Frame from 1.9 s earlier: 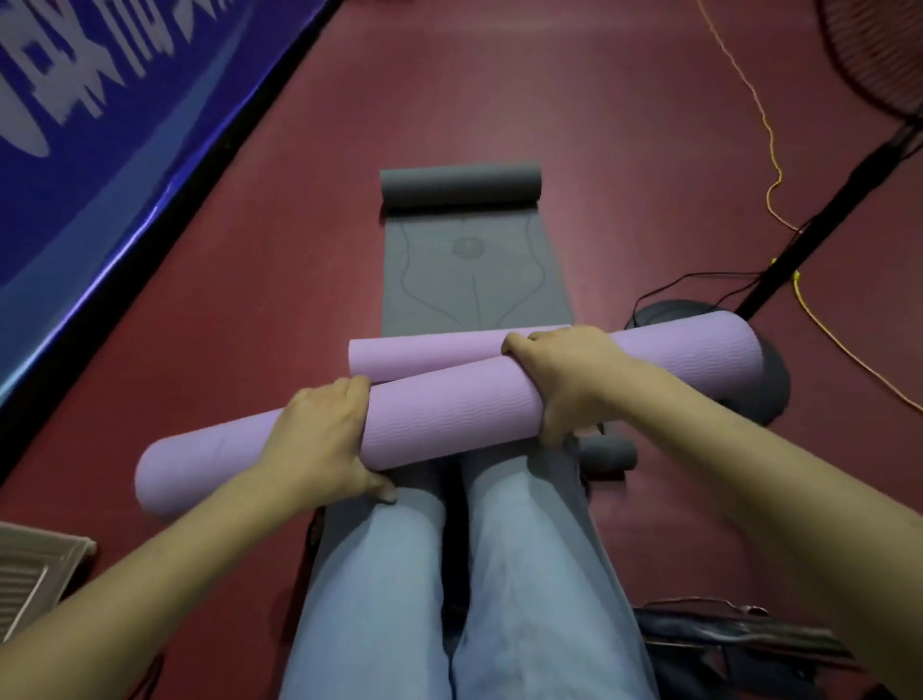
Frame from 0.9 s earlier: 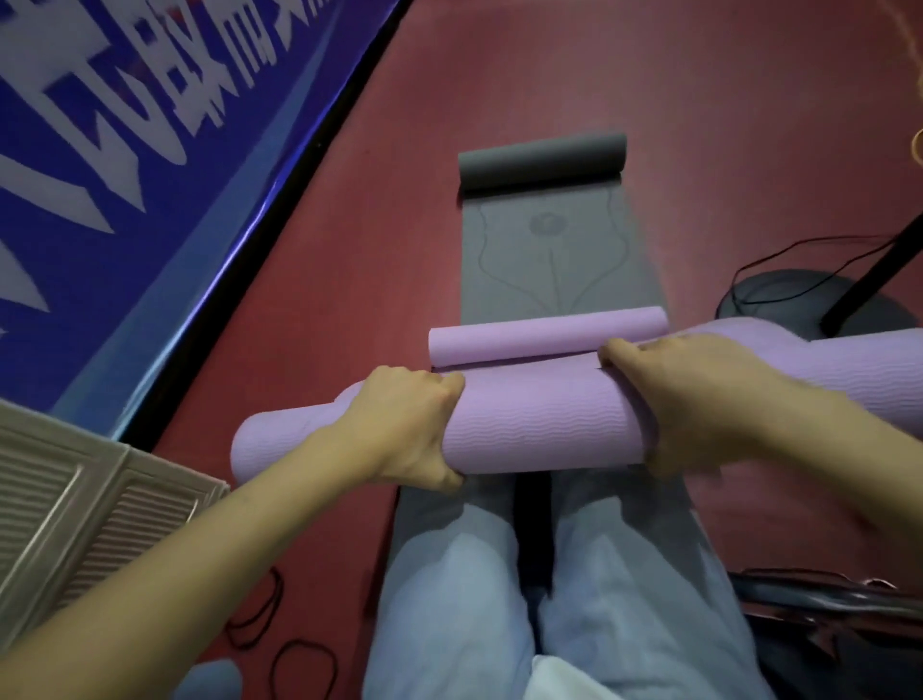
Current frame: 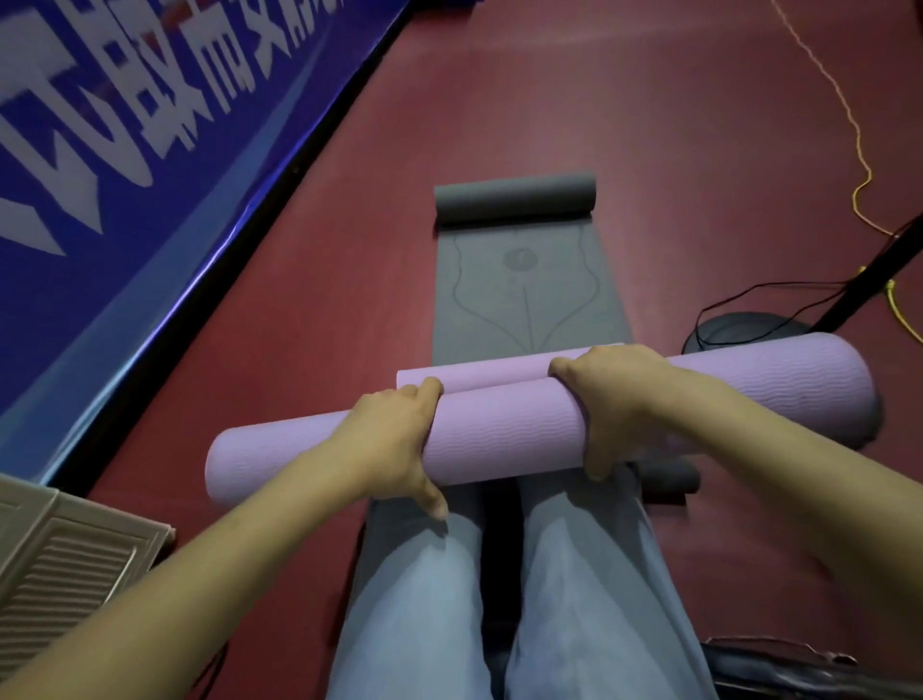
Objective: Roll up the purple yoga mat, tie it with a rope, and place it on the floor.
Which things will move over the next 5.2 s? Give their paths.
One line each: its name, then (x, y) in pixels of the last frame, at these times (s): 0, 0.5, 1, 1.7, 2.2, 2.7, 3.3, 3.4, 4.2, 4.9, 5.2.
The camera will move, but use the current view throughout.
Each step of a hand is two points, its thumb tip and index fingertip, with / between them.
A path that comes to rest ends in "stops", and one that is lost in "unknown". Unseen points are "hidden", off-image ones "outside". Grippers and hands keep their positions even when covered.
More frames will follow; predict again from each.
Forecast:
purple yoga mat: (519, 426) (523, 411) (505, 404) (505, 404) (512, 458) (499, 476) (497, 448) (494, 443) (482, 415) (488, 400) (492, 399)
left hand: (442, 519)/(430, 416) (447, 501)/(440, 395) (429, 469)/(443, 385) (436, 462)/(433, 380) (423, 529)/(424, 439) (414, 561)/(419, 474) (426, 525)/(423, 434) (438, 524)/(422, 431) (442, 478)/(435, 396) (446, 470)/(426, 386) (443, 457)/(426, 389)
right hand: (593, 474)/(568, 393) (585, 461)/(568, 390) (565, 452)/(545, 373) (564, 446)/(544, 373) (595, 513)/(569, 428) (586, 558)/(552, 448) (585, 517)/(542, 422) (579, 500)/(538, 413) (548, 453)/(523, 382) (540, 436)/(526, 366) (539, 439)/(525, 363)

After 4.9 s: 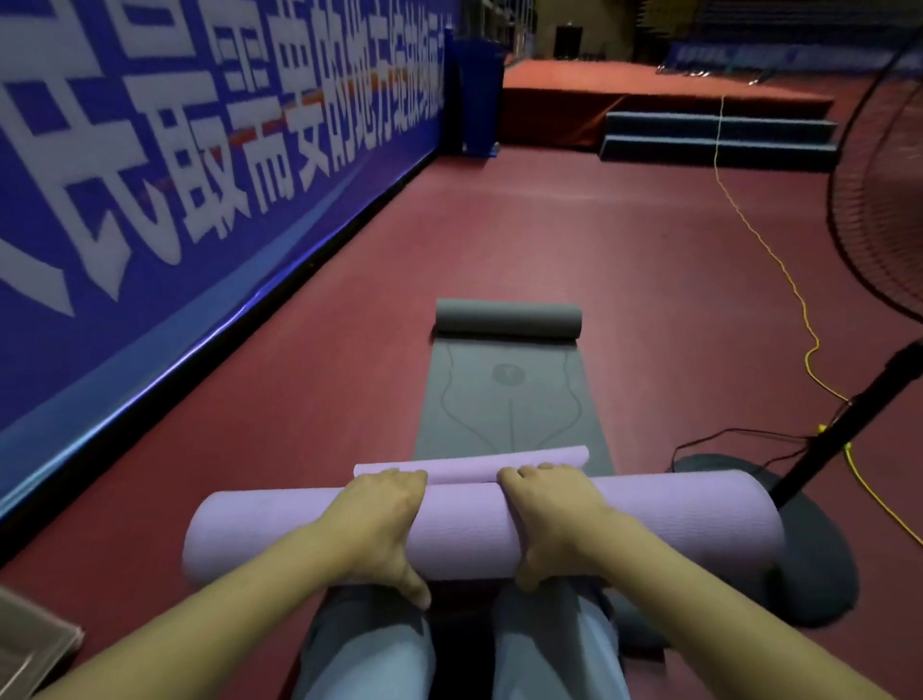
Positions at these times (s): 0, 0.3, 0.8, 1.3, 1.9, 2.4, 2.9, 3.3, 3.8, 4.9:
purple yoga mat: (476, 528) (480, 529) (497, 621) (508, 589) (499, 568) (502, 546) (492, 522) (482, 512) (479, 503) (518, 629)
left hand: (425, 603)/(415, 505) (425, 587)/(416, 509) outside/(421, 595) (432, 668)/(423, 561) (428, 647)/(416, 540) (441, 617)/(426, 521) (436, 595)/(436, 480) (425, 577)/(428, 491) (427, 561)/(430, 481) outside/(435, 595)
right hand: (525, 575)/(516, 497) (524, 579)/(515, 495) outside/(556, 604) outside/(550, 563) (538, 652)/(535, 548) (551, 622)/(540, 528) (538, 590)/(515, 493) (525, 578)/(517, 496) (508, 556)/(495, 461) outside/(565, 575)

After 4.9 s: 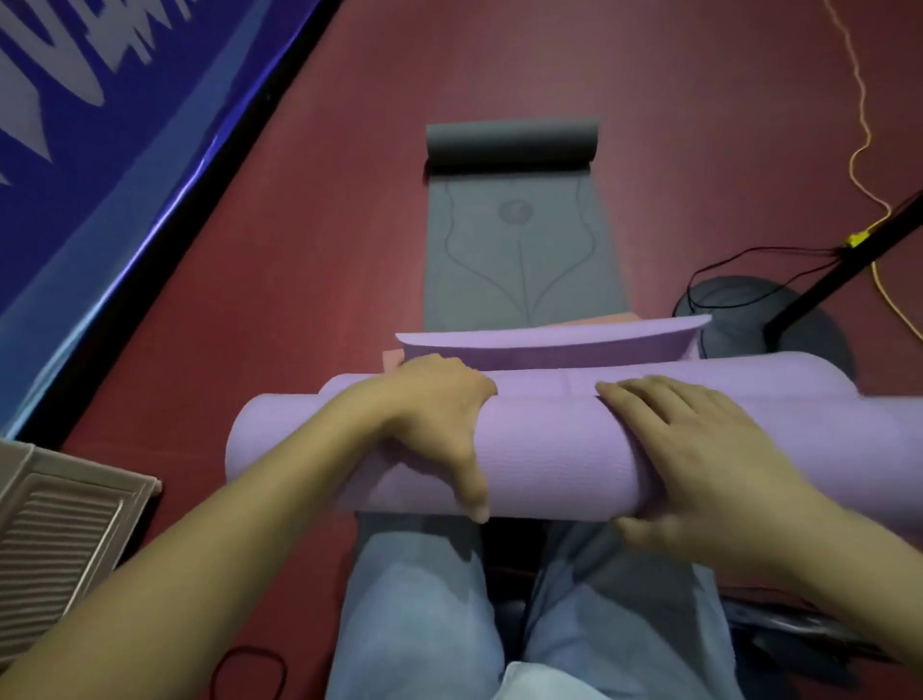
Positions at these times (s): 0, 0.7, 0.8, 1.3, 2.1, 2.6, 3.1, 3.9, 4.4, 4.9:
purple yoga mat: (562, 450) (549, 416) (545, 413) (551, 394) (564, 473) (589, 376) (565, 366) (580, 469) (571, 397) (563, 385)
left hand: (484, 517)/(475, 428) (474, 514)/(453, 359) (465, 482)/(450, 348) (461, 435)/(435, 343) (425, 557)/(439, 440) (449, 381)/(471, 311) (448, 437)/(431, 346) (444, 533)/(460, 483) (452, 347)/(464, 345) (464, 463)/(461, 356)
right hand: (628, 549)/(607, 400) (611, 485)/(571, 353) (605, 486)/(578, 360) (612, 463)/(585, 352) (637, 541)/(609, 430) (602, 472)/(596, 315) (588, 436)/(587, 338) (639, 511)/(599, 425) (607, 337)/(648, 357) (589, 307)/(631, 339)

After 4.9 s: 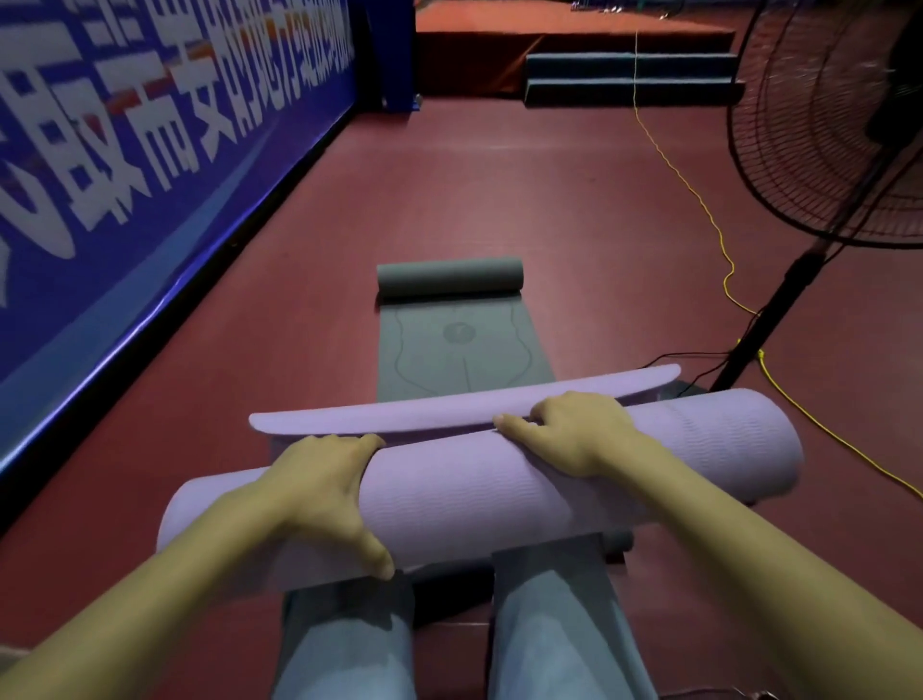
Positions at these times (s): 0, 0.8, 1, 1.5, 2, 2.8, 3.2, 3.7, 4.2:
purple yoga mat: (483, 488) (481, 509) (480, 500) (477, 467) (489, 495) (499, 496) (509, 537) (504, 407) (466, 361)
left hand: (390, 574)/(391, 468) (381, 496)/(384, 453) (384, 476)/(390, 445) (379, 545)/(395, 417) (371, 567)/(401, 452) (379, 482)/(382, 451) (365, 582)/(392, 497) (359, 511)/(377, 427) (415, 470)/(421, 347)
right hand: (498, 416)/(541, 441) (514, 425)/(531, 427) (523, 433)/(540, 447) (503, 400)/(527, 419) (508, 412)/(547, 428) (477, 529)/(507, 447) (473, 646)/(498, 644) (481, 493)/(474, 458) (434, 510)/(466, 427)

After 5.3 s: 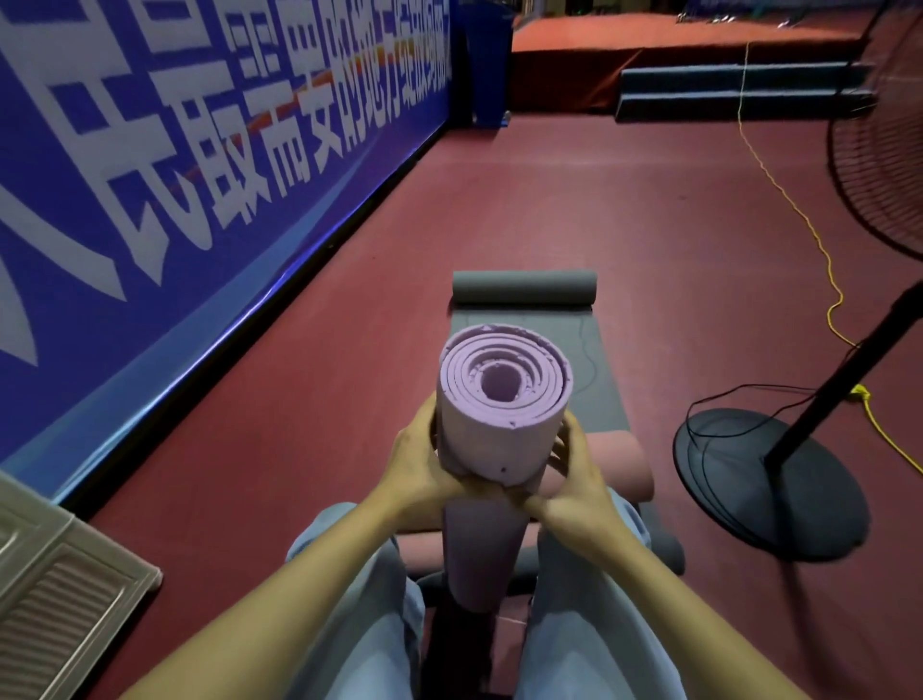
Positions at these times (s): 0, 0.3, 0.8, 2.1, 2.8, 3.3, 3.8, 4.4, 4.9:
purple yoga mat: (493, 469) (496, 433) (476, 490) (451, 537) (294, 521) (317, 543) (316, 540) (288, 547) (291, 491)
left hand: (500, 492)/(465, 389) (508, 451)/(472, 348) (486, 479)/(457, 378) (464, 560)/(404, 435) (241, 527)/(145, 434) (230, 566)/(145, 473) (206, 535)/(133, 498) outside outside
right hand: (509, 502)/(543, 407) (490, 518)/(523, 422) (485, 557)/(496, 456) (442, 554)/(466, 435) (243, 531)/(240, 470) (192, 575)/(167, 424) (144, 548)/(84, 429) (58, 555)/(26, 484) (5, 538)/outside

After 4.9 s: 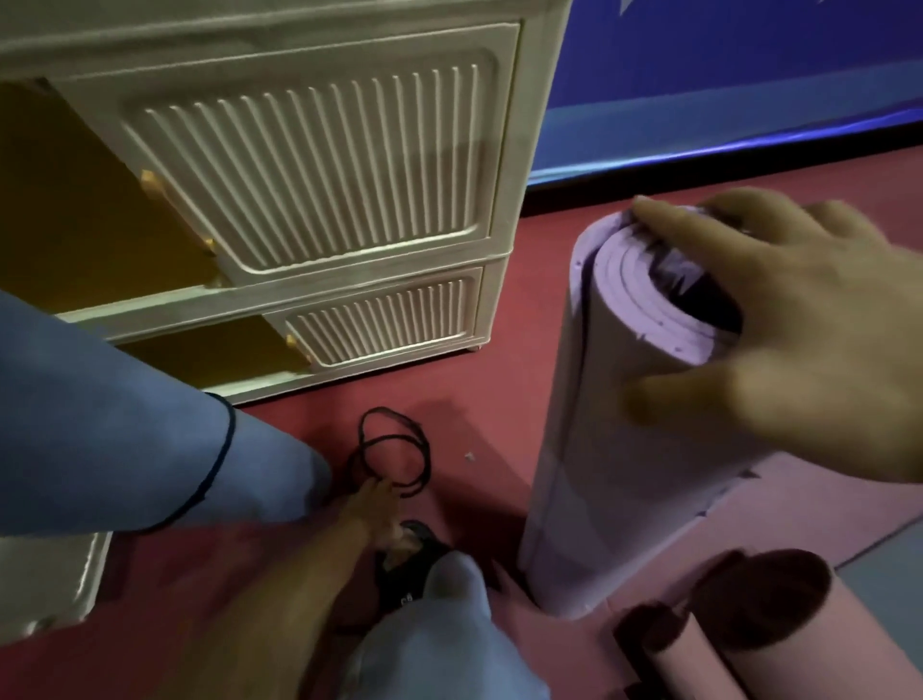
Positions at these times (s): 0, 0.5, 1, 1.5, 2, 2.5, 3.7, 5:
purple yoga mat: (649, 419) (661, 424) (571, 469) (587, 475) (591, 474) (572, 492) (572, 492) (229, 589)
black elastic rope loop: hidden (341, 561) outside outside outside outside (608, 639) outside
left hand: (400, 514)/(395, 494) (413, 527)/(412, 525) outside/(813, 520) outside unknown
right hand: (592, 411)/(621, 194) (648, 444)/(682, 197) outside/(747, 360) unknown

